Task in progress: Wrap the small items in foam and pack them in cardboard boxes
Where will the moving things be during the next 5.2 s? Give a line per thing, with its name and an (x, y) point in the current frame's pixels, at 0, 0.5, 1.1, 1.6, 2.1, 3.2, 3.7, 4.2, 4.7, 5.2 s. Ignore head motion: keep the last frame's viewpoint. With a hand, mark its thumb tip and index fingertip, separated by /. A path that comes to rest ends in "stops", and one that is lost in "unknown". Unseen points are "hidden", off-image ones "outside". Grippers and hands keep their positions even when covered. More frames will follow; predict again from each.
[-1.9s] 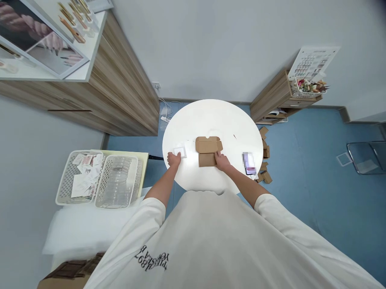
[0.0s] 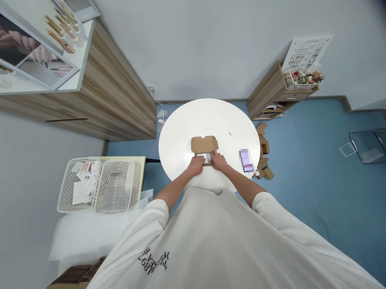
right hand: (213, 165)/(210, 153) (216, 151)/(218, 147) (218, 144)/(215, 149) (221, 142)/(212, 146) (211, 161)/(211, 157) (214, 158)/(214, 150) (216, 156)/(214, 149) (215, 156)/(213, 149) (214, 163)/(215, 151) (215, 154)/(213, 150)

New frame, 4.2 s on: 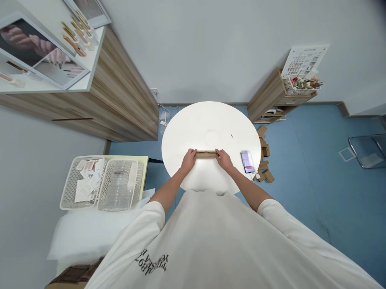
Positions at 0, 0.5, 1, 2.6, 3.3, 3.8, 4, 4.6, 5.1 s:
brown cardboard mailer box: (206, 154) (207, 154) (206, 155) (228, 164) (290, 170) (283, 174) hidden hidden hidden
left hand: (195, 156)/(198, 150) (196, 164)/(197, 151) (196, 154)/(196, 150) (222, 172)/(219, 162) (286, 180)/(283, 166) (279, 181)/(274, 166) (273, 178)/(268, 165) (242, 178)/(235, 167) (197, 185)/(191, 175)
right hand: (217, 156)/(215, 150) (216, 163)/(217, 152) (217, 154)/(215, 150) (239, 174)/(237, 166) (305, 180)/(306, 174) (287, 181)/(284, 176) (281, 180)/(277, 175) (252, 174)/(248, 169) (208, 177)/(206, 172)

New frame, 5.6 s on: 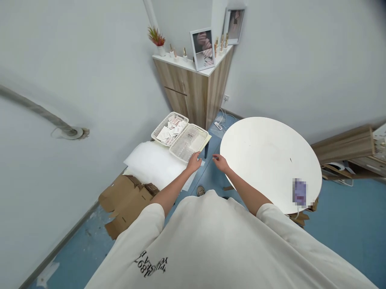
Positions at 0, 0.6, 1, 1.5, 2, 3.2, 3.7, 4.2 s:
small clear plastic case: hidden hidden hidden (195, 146) (238, 156) (262, 173) (261, 173) (259, 173)
left hand: (200, 159)/(201, 152) (185, 157)/(189, 150) (185, 157)/(189, 149) (190, 148)/(191, 138) (232, 159)/(235, 152) (258, 180)/(257, 175) (256, 176)/(255, 172) (255, 178)/(257, 172)
right hand: (214, 158)/(212, 156) (193, 150)/(192, 150) (193, 150)/(193, 151) (199, 142)/(200, 142) (246, 156)/(243, 156) (267, 179)/(263, 172) (264, 183)/(263, 175) (260, 184)/(261, 176)

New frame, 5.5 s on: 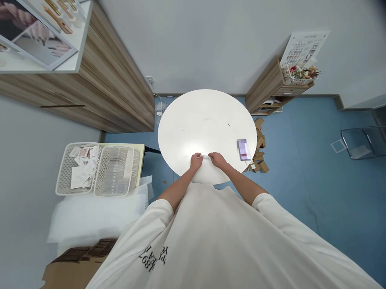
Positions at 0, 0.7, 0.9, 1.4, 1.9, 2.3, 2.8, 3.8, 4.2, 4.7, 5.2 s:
left hand: (202, 157)/(202, 155) (202, 155)/(202, 154) (202, 155)/(202, 154) (201, 162)/(198, 156) (202, 166)/(202, 158) (204, 164)/(202, 156) (197, 168)/(192, 161) (107, 188)/(104, 181) (82, 177)/(81, 172) (84, 162)/(82, 158) (81, 156)/(80, 154)
right hand: (211, 156)/(208, 158) (211, 159)/(206, 158) (210, 159)/(206, 158) (212, 155)/(209, 149) (211, 162)/(208, 157) (211, 161)/(210, 154) (215, 164)/(213, 158) (129, 180)/(123, 178) (110, 180)/(106, 178) (103, 173)/(100, 171) (106, 171)/(103, 170)

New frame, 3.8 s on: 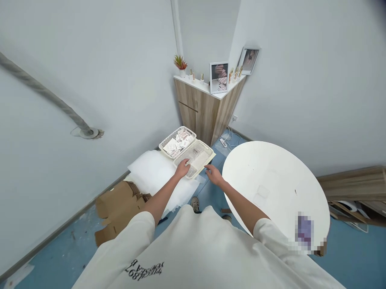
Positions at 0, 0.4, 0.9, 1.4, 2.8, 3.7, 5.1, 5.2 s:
card of press-on nails: hidden hidden hidden hidden (179, 129) (239, 169) (275, 199) (274, 198)
left hand: (189, 165)/(190, 160) (182, 149)/(182, 145) (182, 140)/(182, 138) (184, 137)/(183, 135) (184, 136)/(180, 132) (231, 174)/(237, 168) (257, 202)/(257, 197) (258, 202)/(257, 197)
right hand: (207, 171)/(204, 167) (196, 162)/(194, 159) (195, 155)/(193, 152) (197, 155)/(194, 153) (197, 154)/(195, 152) (239, 170)/(238, 169) (269, 206)/(267, 208) (267, 206)/(266, 208)

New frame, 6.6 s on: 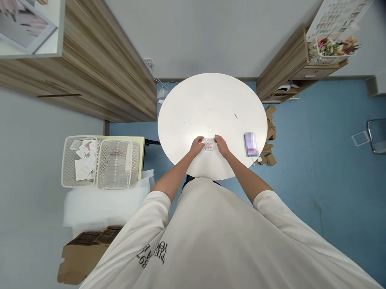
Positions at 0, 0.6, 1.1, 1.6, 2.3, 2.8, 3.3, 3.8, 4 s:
small clear plastic case: (208, 144) (207, 146) (207, 145) (192, 143) stops
left hand: (203, 145)/(204, 138) (202, 161)/(208, 152) (201, 164)/(207, 154) (186, 162)/(191, 151) (184, 170)/(189, 156) (191, 188)/(193, 174) (164, 203)/(162, 191) (136, 219)/(135, 207) (135, 221)/(135, 208)
right hand: (216, 137)/(214, 136) (214, 157)/(211, 149) (214, 161)/(211, 150) (197, 159)/(195, 147) (198, 169)/(198, 155) (204, 184)/(203, 172) (182, 197)/(180, 187) (149, 211)/(149, 203) (145, 213)/(146, 205)

